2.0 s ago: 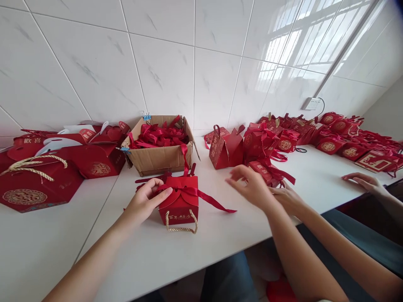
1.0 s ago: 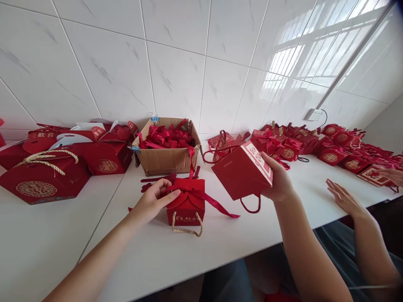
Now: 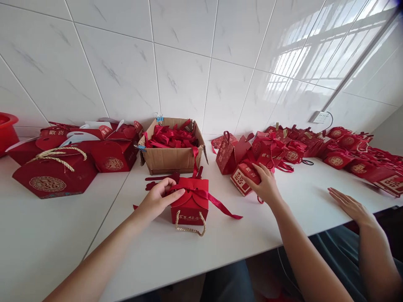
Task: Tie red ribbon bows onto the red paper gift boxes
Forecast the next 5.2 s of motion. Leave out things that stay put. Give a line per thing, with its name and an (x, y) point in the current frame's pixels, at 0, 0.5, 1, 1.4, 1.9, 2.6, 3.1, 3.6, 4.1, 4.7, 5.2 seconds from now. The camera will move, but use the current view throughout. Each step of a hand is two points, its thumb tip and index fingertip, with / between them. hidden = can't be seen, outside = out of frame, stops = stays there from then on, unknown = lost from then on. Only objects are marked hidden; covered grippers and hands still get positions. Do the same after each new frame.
red gift box with gold rope handle: (190, 202) (194, 205) (193, 204) (194, 207) (197, 208) (202, 214) stops
red satin ribbon: (192, 190) (196, 194) (194, 193) (196, 195) (202, 193) (207, 185) (201, 188) (196, 192) (191, 193) (204, 186) (201, 188)
left hand: (185, 189)/(177, 191) (188, 194)/(186, 197) (182, 184)/(170, 200) (186, 192)/(163, 200) (190, 194)/(173, 198) (216, 180)/(208, 178) (197, 184)/(190, 186) (190, 195)/(179, 201) (184, 193)/(174, 206) (213, 180)/(217, 169) (201, 192)/(200, 190)
right hand: (244, 176)/(250, 164) (206, 199)/(217, 200) (209, 193)/(216, 196) (210, 195)/(217, 196) (221, 191)/(219, 194) (215, 190)/(209, 180) (208, 193)/(206, 195) (203, 194)/(201, 199) (202, 195)/(199, 197) (200, 195)/(201, 204) (202, 194)/(201, 205)

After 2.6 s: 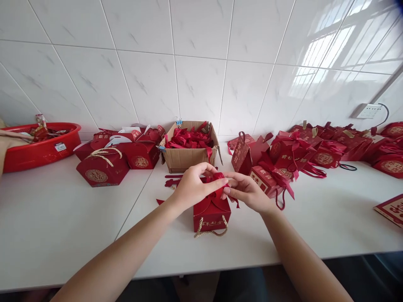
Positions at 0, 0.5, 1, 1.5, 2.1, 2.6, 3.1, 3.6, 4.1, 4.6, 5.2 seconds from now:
red satin ribbon: (217, 183) (212, 186) (207, 190) (202, 190) (215, 184) (212, 186) (211, 188) (212, 190) (211, 189) (211, 188) (207, 191)
left hand: (226, 179)/(219, 177) (207, 182)/(201, 183) (202, 192)/(192, 196) (195, 189)/(186, 200) (222, 178)/(227, 168) (212, 190)/(211, 188) (209, 191)/(208, 194) (209, 194)/(209, 193) (210, 193)/(208, 192) (208, 190)/(209, 189) (203, 200)/(203, 201)
right hand: (226, 189)/(220, 179) (218, 191)/(216, 193) (213, 192)/(212, 197) (213, 192)/(210, 194) (211, 193)/(212, 201) (213, 192)/(212, 203) (214, 187)/(214, 193) (215, 189)/(220, 184) (213, 197)/(209, 194) (213, 190)/(212, 197) (212, 195)/(209, 204)

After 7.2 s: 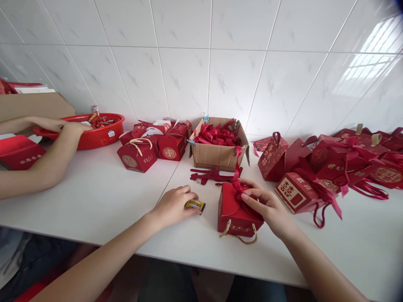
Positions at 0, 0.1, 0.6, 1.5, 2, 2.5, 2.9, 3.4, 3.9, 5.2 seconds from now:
red gift box with gold rope handle: (239, 211) (238, 211) (238, 210) (234, 205) (232, 205) (232, 206) (232, 206) (231, 208) (232, 205) (236, 199)
left hand: (199, 209)/(198, 202) (205, 208)/(199, 203) (223, 193)/(221, 191) (241, 186)/(237, 184) (241, 186)/(238, 186) (240, 189)/(234, 190) (239, 189)/(232, 190) (234, 188)/(229, 189) (231, 189)/(226, 189) (228, 186)/(223, 186)
right hand: (243, 194)/(240, 203) (243, 194)/(240, 203) (243, 192)/(238, 198) (243, 192)/(236, 184) (241, 197)/(235, 185) (242, 198)/(234, 188) (245, 192)/(236, 191) (250, 186)/(242, 181) (251, 182)/(244, 183) (257, 185)/(245, 186)

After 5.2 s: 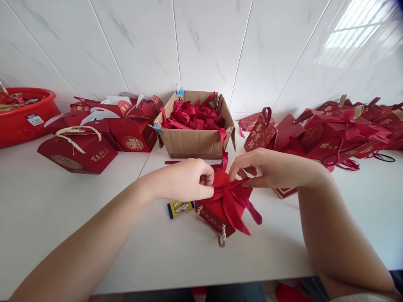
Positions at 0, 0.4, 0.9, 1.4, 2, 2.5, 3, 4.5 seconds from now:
red gift box with gold rope handle: (222, 206) (222, 207) (219, 209) (220, 208) (220, 205) (223, 207) (223, 206) (230, 205)
red satin ribbon: (227, 191) (227, 191) (226, 191) (224, 195) (223, 197) (225, 197) (225, 197) (235, 183)
left hand: (209, 190)/(202, 191) (216, 185)/(215, 184) (224, 185)/(218, 188) (220, 181)/(222, 189) (216, 178)/(211, 179) (222, 197)/(214, 191) (227, 194)/(209, 190) (239, 188)/(219, 185)
right hand: (247, 184)/(231, 187) (246, 190)/(231, 187) (245, 197)/(239, 193) (243, 204)/(224, 199) (242, 204)/(225, 205) (244, 206)/(227, 205) (248, 205)/(225, 199) (243, 177)/(247, 173)

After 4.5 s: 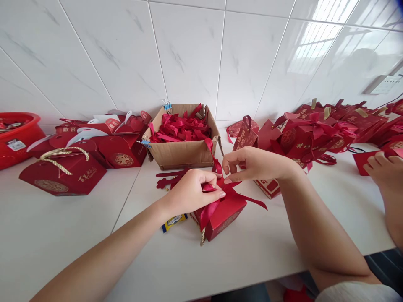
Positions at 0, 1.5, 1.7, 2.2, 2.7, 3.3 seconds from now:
yellow and blue candy packet: (174, 221) (209, 158) (213, 157) (216, 159) (218, 163) (223, 161)
left hand: (225, 194)/(206, 194) (223, 165)/(216, 153) (222, 169)/(212, 153) (219, 168)/(218, 158) (219, 175)/(215, 159) (222, 176)/(218, 155)
right hand: (227, 183)/(231, 179) (218, 155)/(217, 169) (219, 152)/(218, 171) (223, 151)/(226, 175) (221, 149)/(229, 177) (224, 145)/(243, 173)

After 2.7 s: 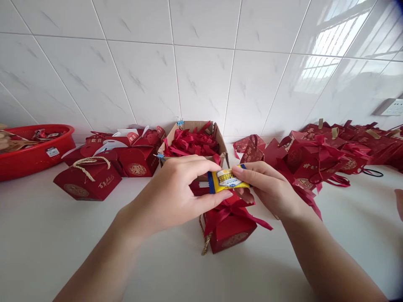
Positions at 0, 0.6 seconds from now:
right hand: (232, 168)/(238, 194) (234, 166)/(250, 191)

